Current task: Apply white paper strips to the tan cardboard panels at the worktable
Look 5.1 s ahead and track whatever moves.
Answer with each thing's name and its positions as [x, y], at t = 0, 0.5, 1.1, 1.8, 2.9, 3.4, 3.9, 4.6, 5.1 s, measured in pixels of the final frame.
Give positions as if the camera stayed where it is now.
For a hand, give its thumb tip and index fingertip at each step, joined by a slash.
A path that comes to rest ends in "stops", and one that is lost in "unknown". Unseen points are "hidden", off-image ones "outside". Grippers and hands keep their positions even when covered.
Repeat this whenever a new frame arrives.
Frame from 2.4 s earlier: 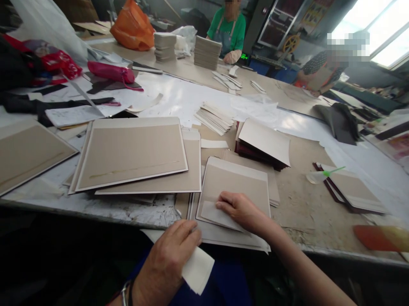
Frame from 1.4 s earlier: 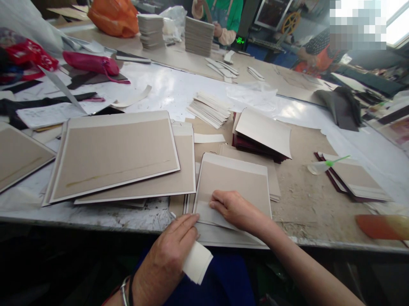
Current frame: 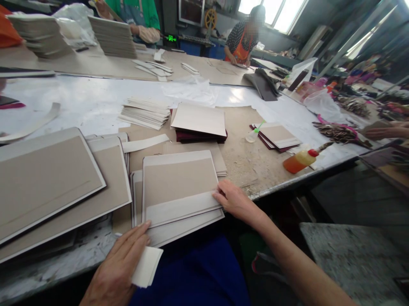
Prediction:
bundle of white paper strips: [147, 266] [147, 266] [148, 264] [150, 260] hidden hidden [73, 284] outside outside
tan cardboard panel: [180, 186] [180, 186] [180, 186] [176, 187] [238, 171] [247, 166] [217, 162] stops
white paper strip: [182, 207] [183, 206] [182, 207] [246, 187] stops
tan cardboard panel: [38, 183] [38, 183] [38, 183] [38, 183] [38, 183] [38, 183] [38, 183] [31, 190] [22, 193]
left hand: [147, 254]/[152, 238] [143, 255]/[152, 236] [141, 251]/[151, 235] [138, 250]/[152, 235] unknown
right hand: [216, 194]/[219, 198] [216, 194]/[219, 198] [216, 195]/[219, 198] [221, 188]/[220, 191] [264, 179]/[265, 183] [267, 170]/[269, 167] [225, 171]/[224, 163] [66, 180]/[83, 187] [58, 193]/[69, 195]

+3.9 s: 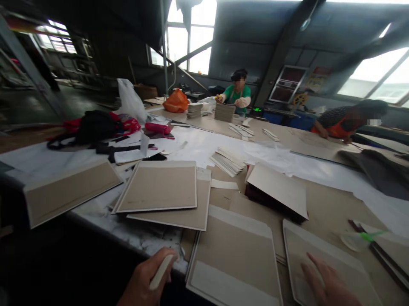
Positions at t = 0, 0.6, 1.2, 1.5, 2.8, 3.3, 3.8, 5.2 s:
bundle of white paper strips: [162, 271] [97, 240] [94, 245] [98, 246] outside outside outside outside
tan cardboard panel: [161, 186] [167, 188] [166, 188] [169, 185] [239, 249] [235, 249] stops
white paper strip: hidden hidden hidden hidden hidden hidden outside [211, 266]
left hand: [172, 264]/[176, 266] [110, 205]/[115, 203] [105, 207]/[113, 204] [106, 209]/[112, 202] outside outside outside [185, 281]/[198, 267]
right hand: [301, 267]/[297, 253] [188, 195]/[189, 202] [184, 202]/[187, 206] unknown

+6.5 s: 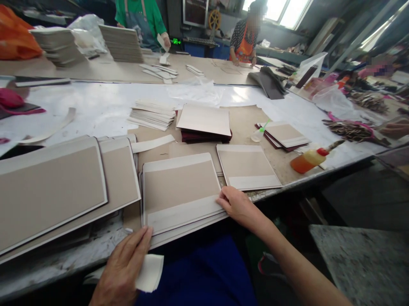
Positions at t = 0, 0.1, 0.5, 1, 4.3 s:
right hand: [219, 199]/[222, 203] [218, 199]/[221, 202] [219, 199]/[221, 203] [165, 217]/[164, 188] [248, 209]/[224, 204]

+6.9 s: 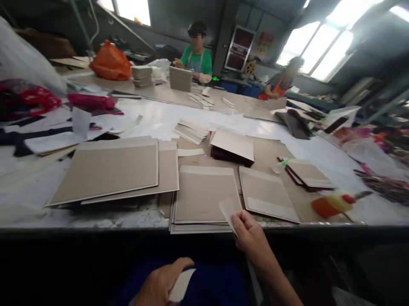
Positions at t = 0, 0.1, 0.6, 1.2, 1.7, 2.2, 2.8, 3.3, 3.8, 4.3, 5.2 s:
bundle of white paper strips: [181, 286] [173, 282] [172, 248] [173, 248] [177, 246] [176, 247] [176, 250] [176, 250] [176, 247] [184, 240] hidden
white paper strip: [233, 218] [221, 223] [191, 212] [190, 210] [193, 210] [209, 212] stops
left hand: [189, 284]/[192, 270] [181, 280]/[187, 253] [166, 232]/[180, 219] [166, 233]/[179, 219] [167, 233]/[183, 218] [172, 236]/[186, 217] [174, 242]/[186, 221] [177, 247]/[186, 221] [172, 235]/[186, 217] [176, 229]/[183, 219] unknown
right hand: [231, 213]/[233, 225] [220, 214]/[226, 227] [192, 208]/[200, 214] [191, 207]/[197, 211] [194, 212]/[197, 211] [240, 211]/[245, 218] [237, 211]/[242, 215] [236, 213]/[240, 214] [251, 208]/[249, 212] [197, 204]/[199, 187] unknown

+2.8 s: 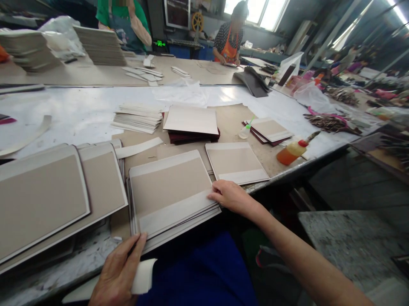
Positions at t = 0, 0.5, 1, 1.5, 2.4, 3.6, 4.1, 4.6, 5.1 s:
bundle of white paper strips: [142, 277] [142, 276] [141, 274] [149, 261] hidden hidden hidden [114, 276] outside
tan cardboard panel: hidden hidden hidden hidden hidden hidden hidden [189, 193] [178, 190]
left hand: [140, 265]/[146, 239] [148, 267]/[146, 238] [136, 260]/[144, 234] [136, 254]/[143, 236] unknown
right hand: [209, 196]/[215, 197] [209, 197]/[214, 196] [221, 187]/[221, 191] [163, 207]/[161, 186] unknown

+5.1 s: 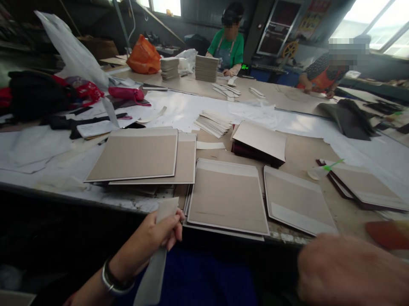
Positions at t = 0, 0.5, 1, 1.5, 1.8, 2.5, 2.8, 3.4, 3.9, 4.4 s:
bundle of white paper strips: [158, 251] [164, 274] [171, 279] [186, 278] [181, 262] [183, 249] [184, 247] [186, 248] stops
white paper strip: hidden hidden hidden [236, 232] [213, 216] [206, 213] [207, 212] [209, 213] [215, 216] [225, 219]
left hand: [184, 215]/[185, 223] [189, 229]/[194, 233] [196, 243]/[198, 244] [196, 272]/[199, 276] [183, 242]/[192, 234] [185, 230]/[194, 227] [185, 230]/[194, 226] [187, 231]/[195, 227] [188, 234]/[196, 228] [186, 241]/[195, 230]

